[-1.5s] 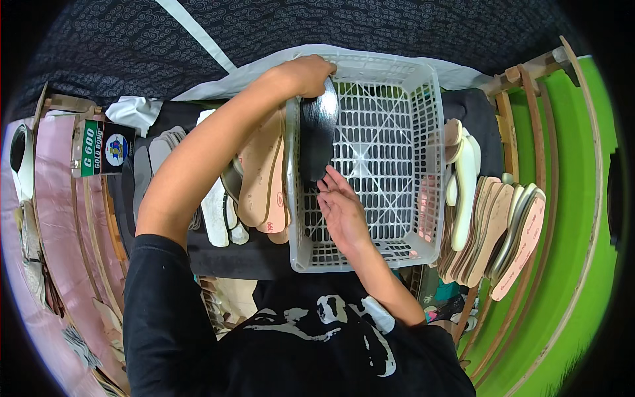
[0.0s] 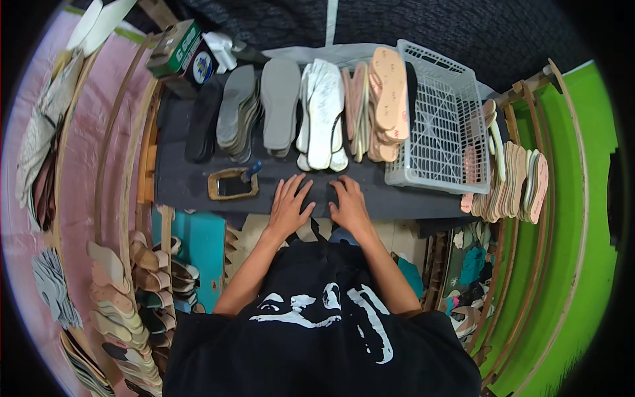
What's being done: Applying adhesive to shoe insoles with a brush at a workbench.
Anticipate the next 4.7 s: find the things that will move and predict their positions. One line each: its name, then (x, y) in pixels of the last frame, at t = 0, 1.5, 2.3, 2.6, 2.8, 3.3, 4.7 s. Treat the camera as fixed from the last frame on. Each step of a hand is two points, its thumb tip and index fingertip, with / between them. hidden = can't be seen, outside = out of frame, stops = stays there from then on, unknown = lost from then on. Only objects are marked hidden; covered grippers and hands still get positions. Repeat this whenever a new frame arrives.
black insole: (203, 119) (207, 118) (199, 139) (226, 171) (267, 190) (315, 195) (323, 196)
blue-handled brush: (250, 172) (250, 172) (250, 172) (250, 172) (250, 172) (250, 172) (243, 186)
left hand: (311, 203)/(313, 182) (209, 154)/(194, 136) (180, 136)/(205, 132) (174, 148)/(196, 141) (186, 173)/(209, 164) (258, 199)/(264, 191) (240, 204)/(234, 171)
right hand: (333, 204)/(332, 185) (208, 173)/(216, 148) (209, 165)/(214, 148) (259, 195)/(253, 180) (320, 199)/(314, 187) (360, 194)/(357, 186) (251, 190)/(254, 185)

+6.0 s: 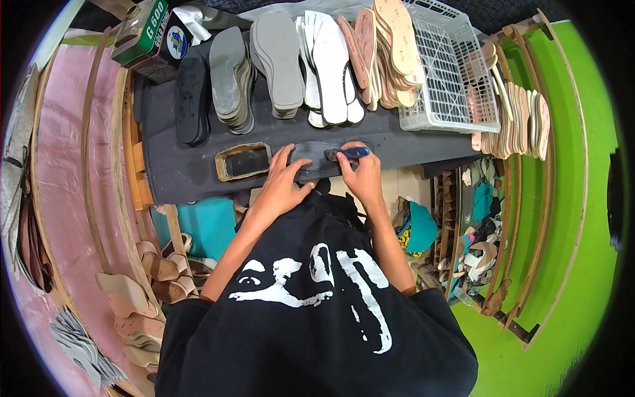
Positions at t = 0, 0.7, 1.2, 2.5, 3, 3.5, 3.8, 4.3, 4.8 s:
blue-handled brush: (350, 153) (320, 164) (385, 149) (385, 155) (362, 168) (345, 171) (395, 145) (396, 142) (387, 133)
left hand: (310, 187)/(310, 162) (302, 193)/(305, 166) (291, 192)/(305, 170) (298, 176)/(293, 171) stops
right hand: (340, 154)/(344, 149) (314, 165)/(317, 162) (376, 147)/(379, 147) (374, 151)/(374, 151) (350, 168)/(351, 164) (332, 172)/(333, 172) (382, 144)/(385, 143) (384, 139)/(386, 138) (372, 132)/(374, 132)

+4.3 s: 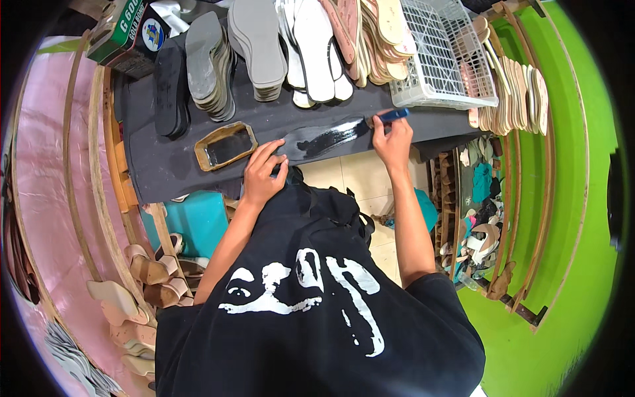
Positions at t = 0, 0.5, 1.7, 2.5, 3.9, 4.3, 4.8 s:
black insole: (325, 137) (322, 138) (318, 141) (339, 131) stops
blue-handled brush: (388, 117) (378, 107) (332, 131) (336, 139) (335, 117) (338, 118) (322, 123)
left hand: (284, 161)/(282, 158) (284, 160)/(282, 159) (288, 161)/(286, 157) (293, 177)/(297, 153) (284, 178)/(298, 153) (285, 178)/(300, 152) (284, 176)/(292, 156)
right hand: (375, 116)/(377, 115) (361, 110)/(363, 109) (328, 136)/(330, 131) (329, 139)/(329, 138) (325, 120)/(328, 120) (324, 125)/(325, 125) (311, 135)/(312, 132)

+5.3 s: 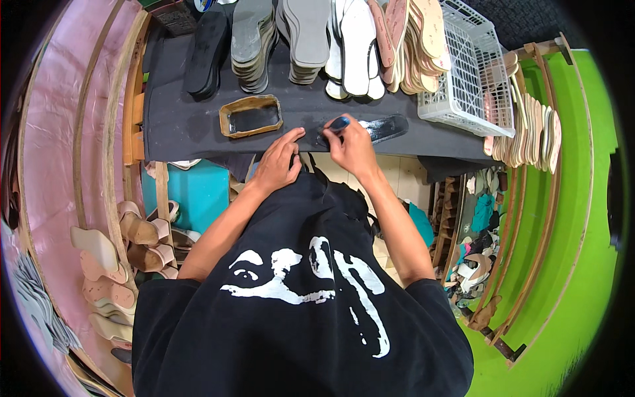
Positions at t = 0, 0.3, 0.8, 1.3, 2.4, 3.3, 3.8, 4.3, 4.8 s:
blue-handled brush: (337, 125) (342, 124) (342, 129) (341, 138) (391, 144) (370, 128) (352, 132) (421, 129) (413, 128)
left hand: (297, 156)/(295, 149) (296, 155)/(296, 145) (298, 156)/(300, 145) (298, 156)/(303, 143) (296, 162)/(315, 140) unknown
right hand: (328, 133)/(329, 130) (330, 133)/(330, 131) (331, 138)/(331, 134) (333, 147)/(332, 143) (373, 143)/(376, 142) (355, 129)/(357, 129) (339, 134)/(343, 133) (405, 126)/(408, 125) (396, 130)/(397, 127)

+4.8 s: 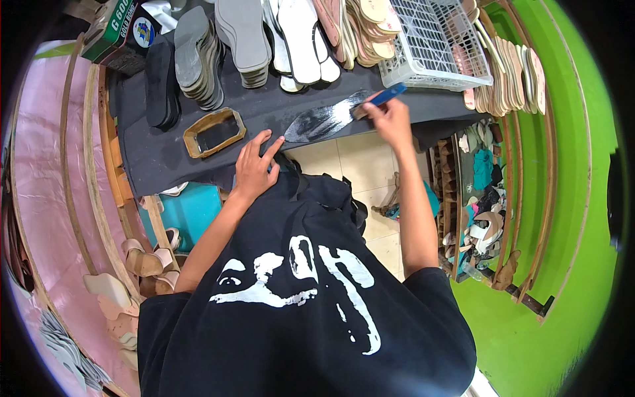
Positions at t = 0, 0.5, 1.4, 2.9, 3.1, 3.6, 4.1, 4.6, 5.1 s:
blue-handled brush: (381, 99) (342, 126) (381, 104) (323, 140) (359, 114) (308, 142) (336, 130) (297, 162) (315, 135)
left hand: (271, 162)/(282, 137) (271, 161)/(282, 137) (271, 161)/(283, 138) (271, 160)/(283, 137) (273, 161)/(283, 138) (273, 162)/(283, 137) (273, 162)/(285, 138) (274, 160)/(274, 147) (275, 160)/(273, 151)
right hand: (364, 106)/(365, 103) (332, 129)/(333, 126) (369, 107)/(372, 102) (323, 142)/(322, 135) (346, 118)/(348, 116) (309, 141)/(306, 134) (335, 128)/(334, 120) (304, 160)/(297, 151) (302, 134)/(301, 130)

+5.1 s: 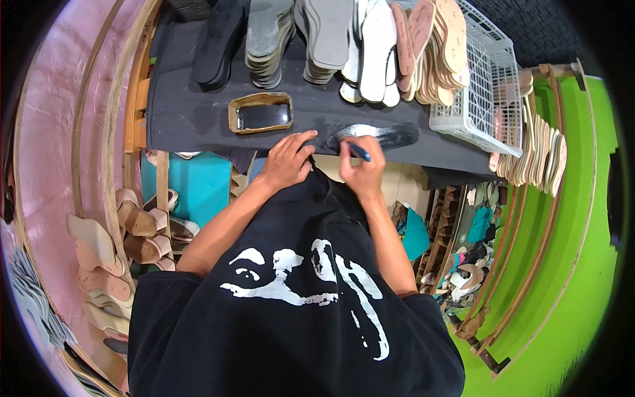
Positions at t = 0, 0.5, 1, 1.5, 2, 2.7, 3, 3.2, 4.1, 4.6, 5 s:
blue-handled brush: (358, 151) (357, 135) (360, 142) (348, 143) (429, 134) (432, 139) (354, 165) (407, 147) (372, 158) (438, 151) (385, 146)
left hand: (306, 159)/(309, 150) (308, 161)/(312, 150) (307, 161)/(310, 152) (307, 160)/(310, 152) (305, 159)/(308, 153) (302, 159)/(304, 155) (301, 159)/(302, 155) (303, 159)/(304, 156) (305, 163)/(322, 145) stops
right hand: (345, 146)/(347, 141) (353, 141)/(351, 130) (353, 146)/(349, 134) (351, 147)/(351, 137) (413, 127)/(414, 128) (420, 135)/(421, 134) (356, 162)/(356, 153) (391, 145)/(392, 144) (381, 162)/(381, 153) (424, 144)/(425, 143) (375, 145)/(375, 144)

